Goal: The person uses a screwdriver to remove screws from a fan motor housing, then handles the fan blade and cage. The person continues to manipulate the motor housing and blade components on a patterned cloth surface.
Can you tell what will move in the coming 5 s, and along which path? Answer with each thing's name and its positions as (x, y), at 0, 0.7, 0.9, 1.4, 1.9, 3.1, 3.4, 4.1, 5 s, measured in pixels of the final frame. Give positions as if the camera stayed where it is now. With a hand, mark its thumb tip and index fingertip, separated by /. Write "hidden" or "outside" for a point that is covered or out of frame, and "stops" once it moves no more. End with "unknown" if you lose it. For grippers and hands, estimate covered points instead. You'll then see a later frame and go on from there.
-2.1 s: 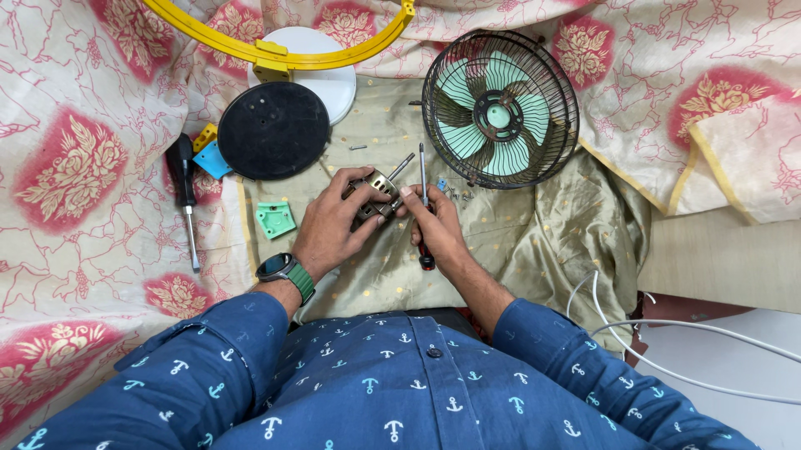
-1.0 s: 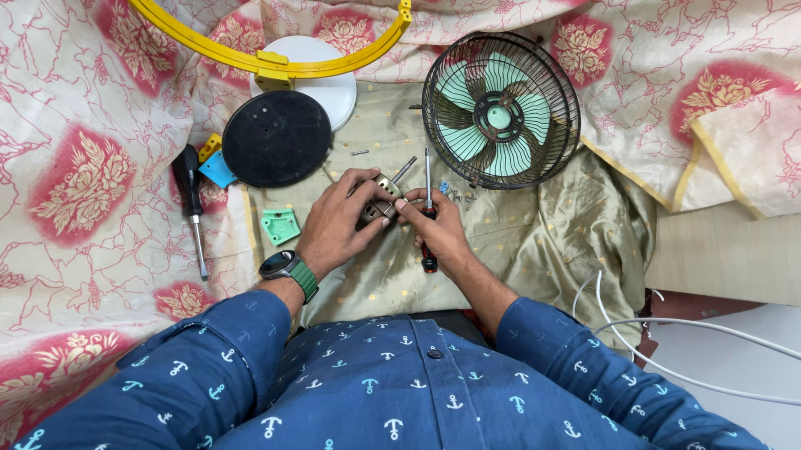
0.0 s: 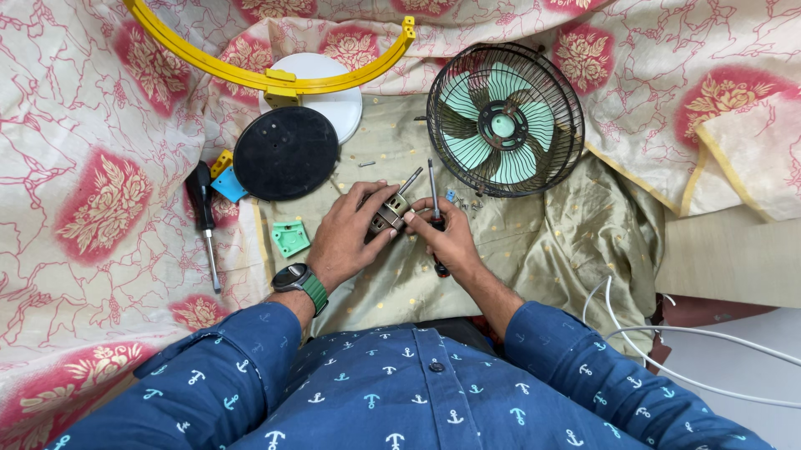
red and black handled screwdriver: (437, 219) (438, 215) (438, 216) (436, 214) (437, 215) (418, 217) stops
left hand: (392, 233)/(394, 187) (394, 233)/(396, 185) (394, 232)/(396, 184) (393, 236)/(393, 185) (391, 238)/(390, 188) (386, 237)/(379, 189) (387, 238)/(379, 189) (382, 243)/(377, 193) (382, 243)/(376, 195)

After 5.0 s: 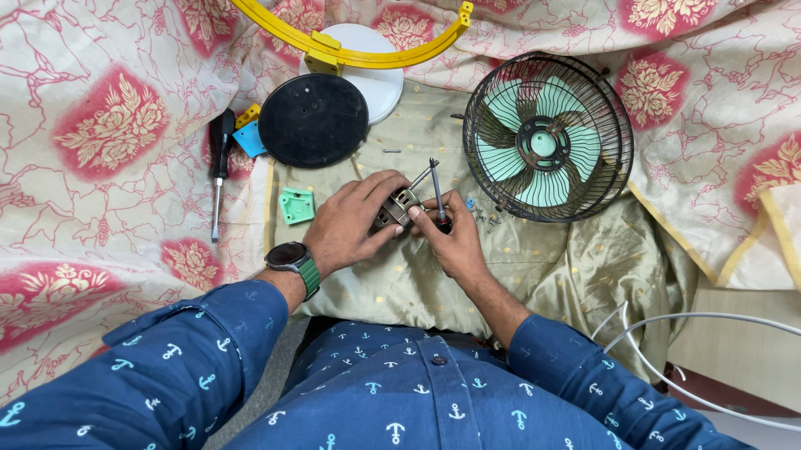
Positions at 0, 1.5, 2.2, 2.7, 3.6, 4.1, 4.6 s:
metal fan motor housing: (397, 207) (399, 206) (402, 208) (402, 207) (400, 183) (369, 169) (369, 176)
red and black handled screwdriver: (441, 214) (437, 219) (435, 215) (443, 216) (465, 221) (438, 210) (427, 207)
left hand: (397, 231)/(404, 181) (394, 232)/(403, 180) (400, 231)/(407, 181) (403, 235)/(411, 180) (406, 213)/(391, 155) (393, 188)/(347, 150) (392, 190)/(366, 151)
right hand: (415, 212)/(425, 208) (414, 218)/(423, 210) (412, 210)/(430, 211) (416, 209)/(427, 208) (446, 207)/(444, 209) (431, 216)/(428, 197) (425, 218)/(424, 196)

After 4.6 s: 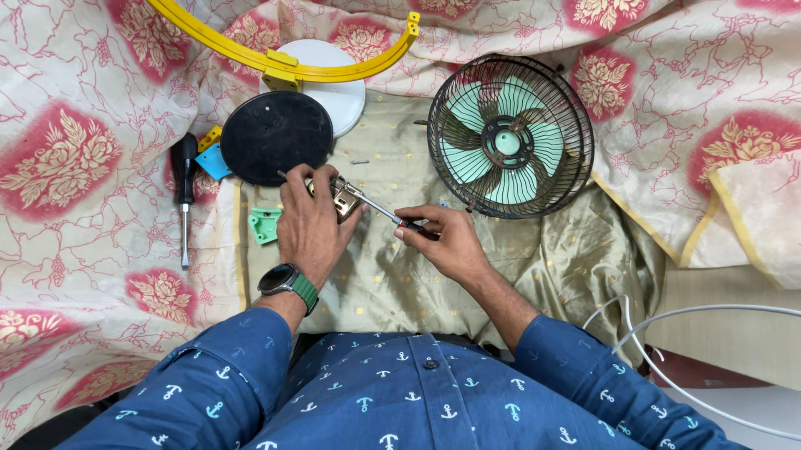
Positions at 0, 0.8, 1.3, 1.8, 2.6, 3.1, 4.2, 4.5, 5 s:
left hand: (363, 209)/(332, 173) (362, 209)/(331, 179) (361, 213)/(331, 184) (355, 210)/(330, 179) (354, 216)/(328, 187) (353, 216)/(327, 188) (353, 217)/(326, 189) (355, 216)/(328, 187) (358, 208)/(321, 179)
right hand: (399, 232)/(396, 211) (400, 230)/(398, 210) (401, 240)/(416, 225) (397, 234)/(405, 240) (404, 236)/(416, 221) (396, 235)/(403, 241) (400, 234)/(405, 239) (401, 233)/(406, 237) (405, 230)/(414, 212)

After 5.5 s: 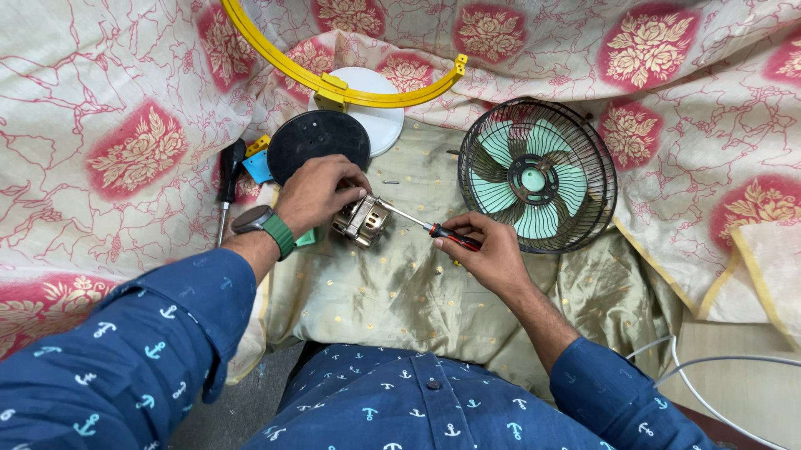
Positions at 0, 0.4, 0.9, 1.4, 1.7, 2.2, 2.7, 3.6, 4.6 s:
right hand: (439, 244)/(447, 228) (439, 252)/(451, 230) (445, 240)/(453, 224) (438, 251)/(449, 221) (440, 238)/(448, 225) (442, 230)/(446, 231) (441, 242)/(445, 222) (442, 240)/(441, 229) (442, 255)/(439, 246)

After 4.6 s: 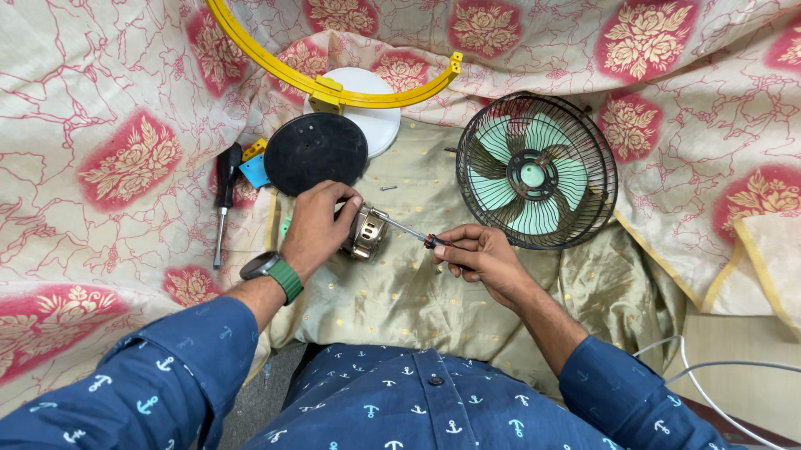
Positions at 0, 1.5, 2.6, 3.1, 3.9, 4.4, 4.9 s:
metal fan motor housing: (362, 231) (370, 206) (372, 207) (372, 207) (356, 212) stops
red and black handled screwdriver: (429, 240) (424, 226) (423, 228) (425, 229) stops
left hand: (357, 199)/(355, 198) (380, 225)/(363, 179) (376, 228)/(359, 181) (377, 229)/(361, 184) (359, 184)/(358, 181) stops
right hand: (440, 253)/(437, 244) (432, 244)/(440, 227) (430, 245)/(435, 227) (434, 242)/(433, 236) (433, 249)/(441, 224) (436, 243)/(437, 219) (437, 242)/(437, 219)

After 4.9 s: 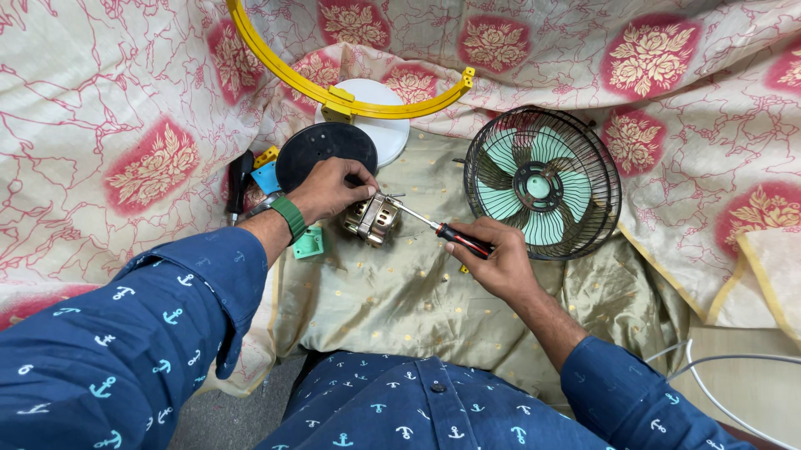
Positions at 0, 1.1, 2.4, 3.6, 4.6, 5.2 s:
right hand: (450, 248)/(450, 225) (440, 249)/(448, 231) (441, 249)/(444, 236) (437, 248)/(441, 227) (437, 255)/(440, 235) (436, 254)/(438, 243)

